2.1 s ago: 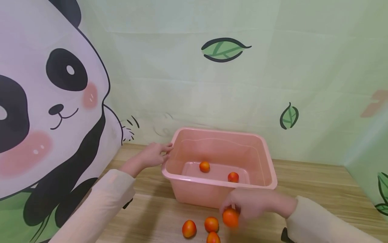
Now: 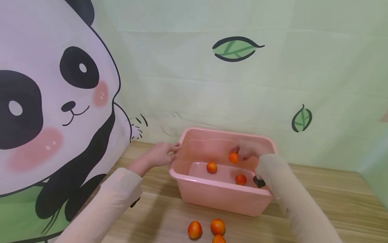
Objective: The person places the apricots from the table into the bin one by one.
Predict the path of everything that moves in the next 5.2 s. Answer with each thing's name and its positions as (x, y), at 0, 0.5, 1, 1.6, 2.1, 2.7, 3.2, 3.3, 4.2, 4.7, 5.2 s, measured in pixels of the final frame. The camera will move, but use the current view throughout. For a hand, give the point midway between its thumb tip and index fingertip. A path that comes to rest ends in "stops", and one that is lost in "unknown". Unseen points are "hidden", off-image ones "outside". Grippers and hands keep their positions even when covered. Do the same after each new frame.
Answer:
orange-red apricot: (218, 227) (218, 227) (218, 227) (218, 227) (218, 227) (218, 227) (218, 227) (218, 227) (217, 227) (218, 226) (223, 221)

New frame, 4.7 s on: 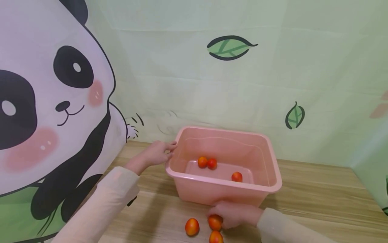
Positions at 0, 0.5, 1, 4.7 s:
orange-red apricot: (215, 222) (220, 217) (223, 212) (221, 170)
right hand: (211, 215) (216, 211) (219, 205) (222, 151)

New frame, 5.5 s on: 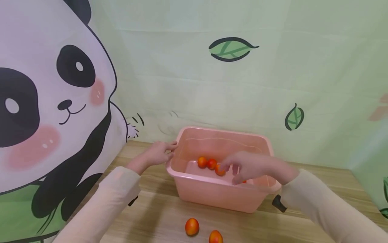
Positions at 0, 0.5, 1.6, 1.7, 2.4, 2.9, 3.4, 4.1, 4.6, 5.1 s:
orange-red apricot: (216, 238) (216, 238) (216, 238) (215, 238) (220, 234) (223, 216) (227, 185) (232, 154) (233, 148) (235, 151)
right hand: (221, 174) (216, 198) (207, 232) (206, 234) (211, 229) (216, 213) (221, 182) (226, 153) (226, 146) (227, 147)

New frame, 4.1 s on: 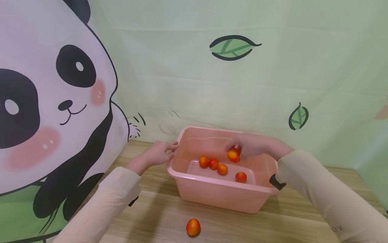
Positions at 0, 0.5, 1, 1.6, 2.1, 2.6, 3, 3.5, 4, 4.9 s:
orange-red apricot: (233, 155) (235, 149) (236, 151) (236, 157) (237, 160) (234, 172) stops
right hand: (227, 154) (228, 147) (229, 148) (230, 150) (228, 152) (229, 150) (228, 150) (224, 158) (210, 177) (194, 215)

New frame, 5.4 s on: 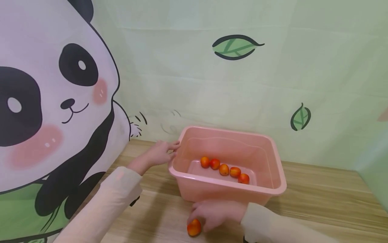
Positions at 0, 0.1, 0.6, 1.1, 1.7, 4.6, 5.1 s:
orange-red apricot: (194, 227) (194, 227) (194, 229) (194, 229) (199, 223) hidden (211, 174)

